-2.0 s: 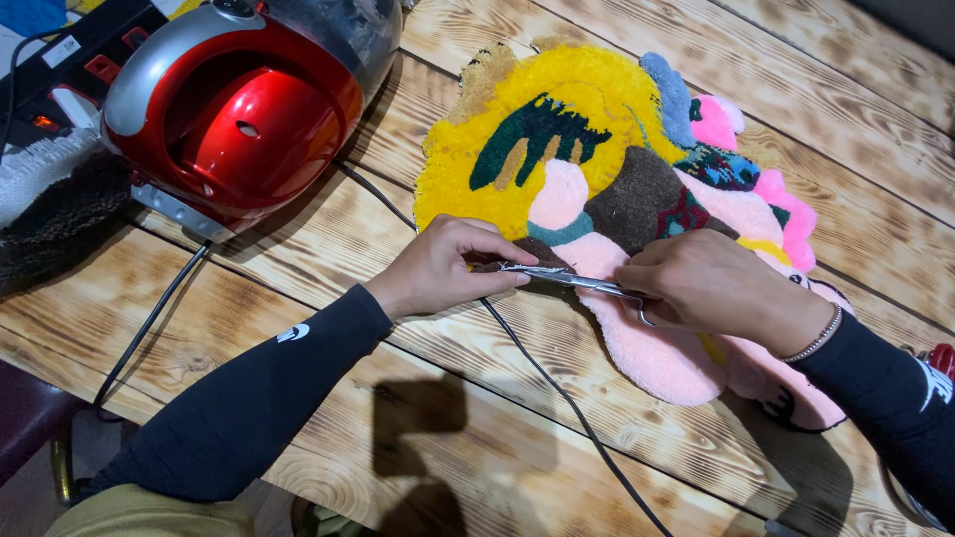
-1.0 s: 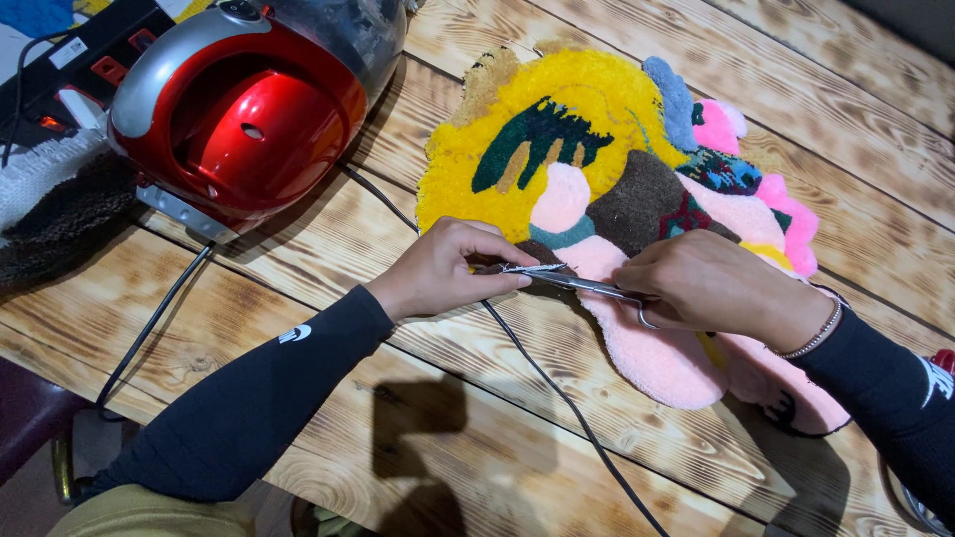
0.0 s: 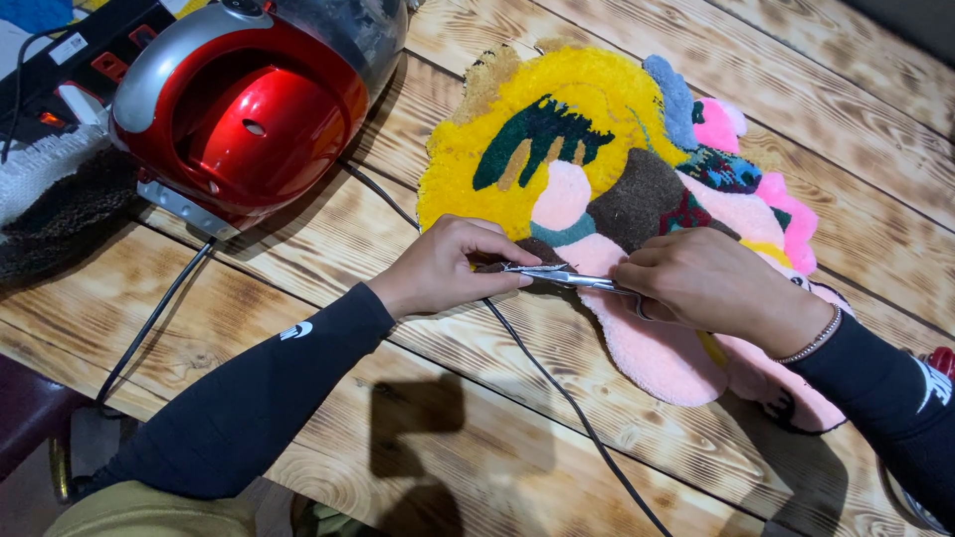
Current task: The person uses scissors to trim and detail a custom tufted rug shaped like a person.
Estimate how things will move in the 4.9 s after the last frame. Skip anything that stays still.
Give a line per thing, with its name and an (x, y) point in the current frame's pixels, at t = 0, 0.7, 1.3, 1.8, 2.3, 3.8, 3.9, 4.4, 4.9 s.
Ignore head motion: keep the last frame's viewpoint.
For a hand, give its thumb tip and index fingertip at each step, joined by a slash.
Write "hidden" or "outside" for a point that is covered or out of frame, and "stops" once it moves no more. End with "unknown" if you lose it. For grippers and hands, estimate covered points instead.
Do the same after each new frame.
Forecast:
silver metal scissors: (585, 280) (585, 285) (585, 285) (588, 285) (588, 283) (599, 270) (600, 268) (620, 266) (630, 273)
left hand: (522, 290)/(535, 267) (521, 291)/(535, 266) (523, 291)/(534, 269) (522, 293)/(539, 269) (521, 292)/(539, 267) (517, 277)/(541, 237) (520, 269)/(537, 234) (546, 263)/(574, 221) (555, 268)/(578, 247)
right hand: (633, 307)/(623, 285) (628, 318)/(612, 292) (633, 314)/(606, 290) (636, 318)/(604, 288) (642, 310)/(601, 283) (656, 306)/(616, 275) (668, 307)/(629, 271) (667, 295)/(676, 280) (679, 294)/(686, 283)

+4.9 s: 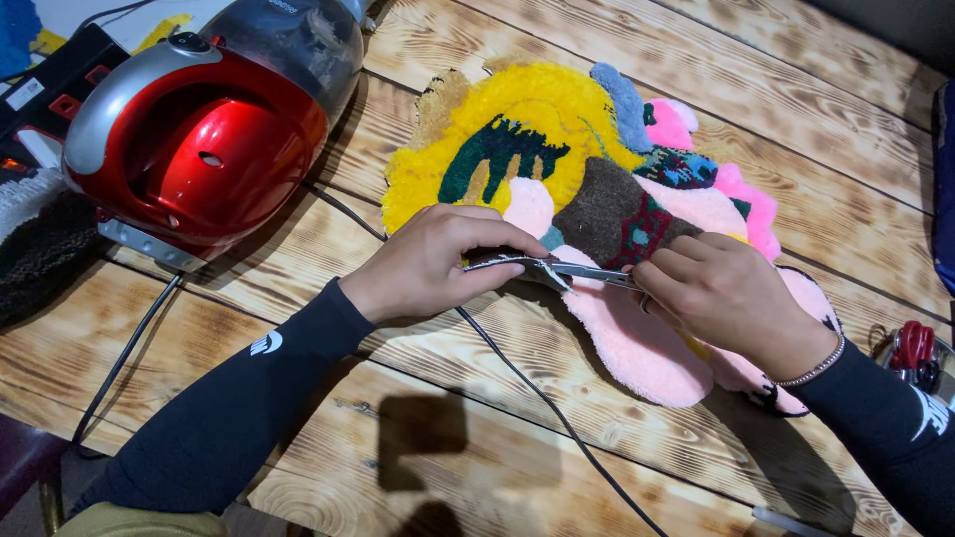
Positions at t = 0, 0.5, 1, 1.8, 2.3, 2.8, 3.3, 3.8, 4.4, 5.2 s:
right hand: (646, 292)/(651, 281) (647, 315)/(644, 292) (654, 319)/(648, 295) (654, 314)/(657, 294) (650, 319)/(641, 300) (652, 315)/(644, 296) (657, 321)/(644, 295) stops

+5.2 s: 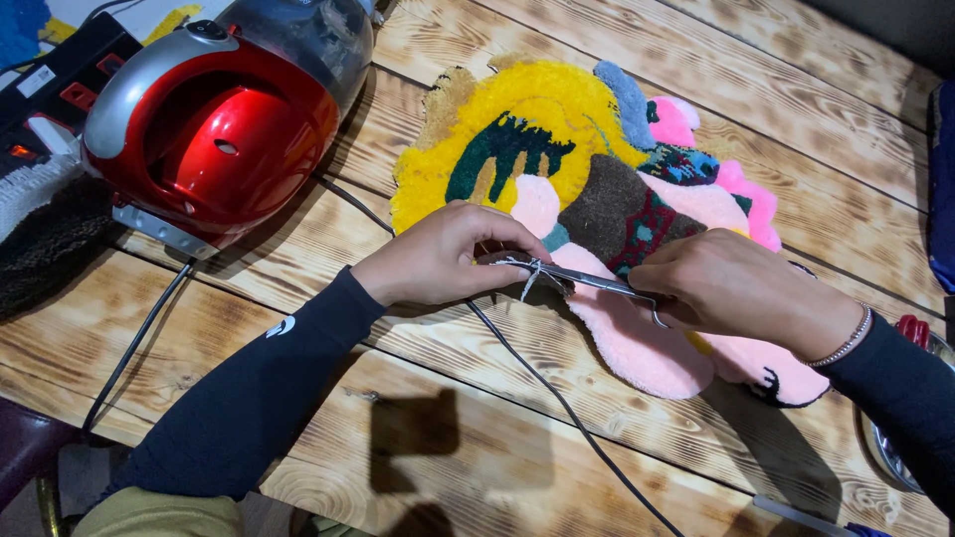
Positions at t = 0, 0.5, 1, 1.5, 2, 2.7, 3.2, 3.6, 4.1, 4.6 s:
silver metal scissors: (598, 282) (597, 279) (600, 281) (598, 276) (598, 279) (598, 276) (616, 271) (647, 277) stops
colorful person-shaped tufted rug: (609, 224) (610, 224) (609, 225) (610, 225) (610, 225) (610, 225) (621, 222) (637, 227) stops
left hand: (526, 282)/(543, 261) (529, 281)/(546, 258) (526, 281)/(545, 260) (527, 281)/(545, 258) (527, 280)/(545, 260) (527, 281)/(545, 261) (529, 267)/(550, 227) (558, 269)/(594, 241) (564, 267)/(595, 248) (566, 266)/(593, 247)
right hand: (659, 318)/(644, 290) (652, 320)/(643, 295) (665, 325)/(649, 292) (654, 316)/(648, 291) (660, 328)/(640, 290) (652, 315)/(646, 287) (668, 311)/(666, 284) (703, 321)/(692, 294) (692, 328)/(699, 299) (699, 328)/(701, 298)

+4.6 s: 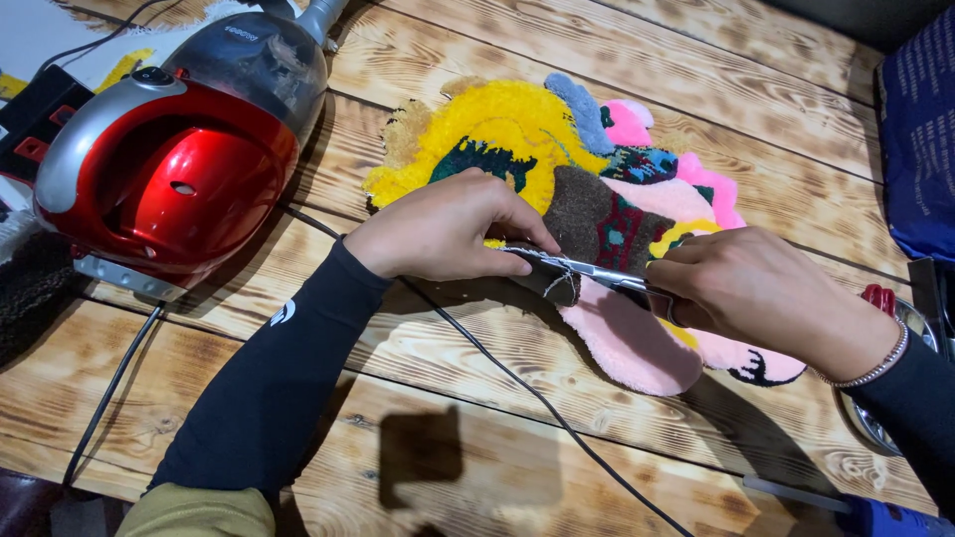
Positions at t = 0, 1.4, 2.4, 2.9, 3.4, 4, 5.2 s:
silver metal scissors: (612, 276) (634, 293) (595, 205) (595, 210) (635, 225) (629, 238) (606, 308)
colorful person-shaped tufted rug: (589, 224) (603, 225) (608, 219) (614, 214) (612, 220) (621, 220) (619, 224)
left hand: (524, 273)/(549, 251) (539, 264)/(550, 255) (543, 275)/(547, 245) (541, 276)/(550, 245) (518, 283)/(578, 279) (524, 282)/(577, 266) (530, 279)/(580, 262)
right hand: (663, 321)/(661, 291) (688, 340)/(700, 310) (564, 267)/(601, 274) (566, 253)/(591, 273) (589, 288)/(592, 288) (597, 294)/(603, 280) (649, 345)/(655, 334)

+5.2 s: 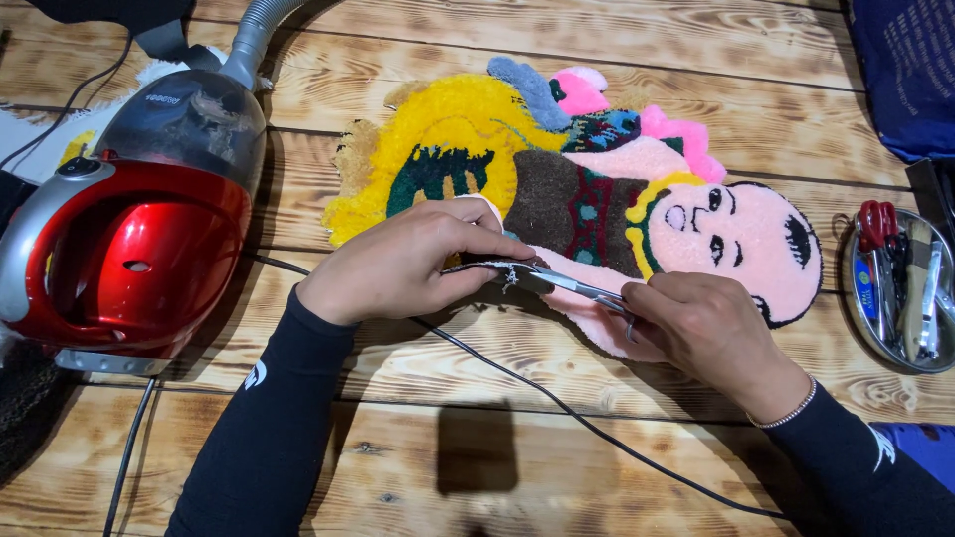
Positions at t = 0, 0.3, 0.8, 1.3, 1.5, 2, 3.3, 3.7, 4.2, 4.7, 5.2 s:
silver metal scissors: (582, 289) (582, 286) (585, 278) (581, 277) (574, 275) (568, 272) (559, 272) (555, 272) (557, 276) (631, 295) (594, 284)
right hand: (632, 318)/(636, 305) (633, 318)/(636, 302) (636, 302)/(638, 291) (617, 305)/(640, 300) (610, 304)/(631, 298) (571, 303)/(629, 302) (582, 299)/(618, 294) (563, 304)/(618, 300) (580, 306)/(624, 295) (623, 361)/(649, 325) (655, 326)/(642, 291)

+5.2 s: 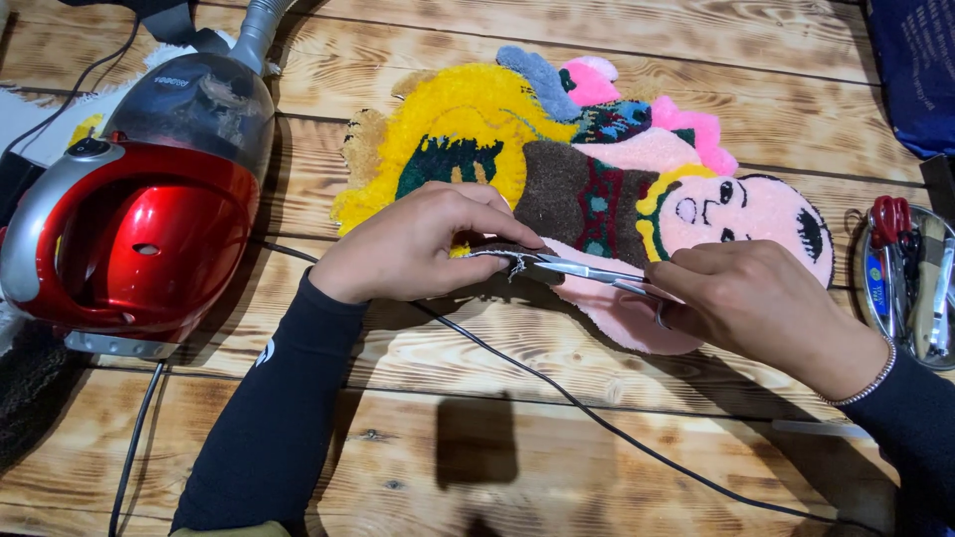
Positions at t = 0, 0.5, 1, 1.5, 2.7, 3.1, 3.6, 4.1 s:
right hand: (663, 319)/(652, 284) (667, 306)/(659, 281) (666, 297)/(660, 277) (660, 294)/(654, 274) (665, 309)/(658, 283) stops

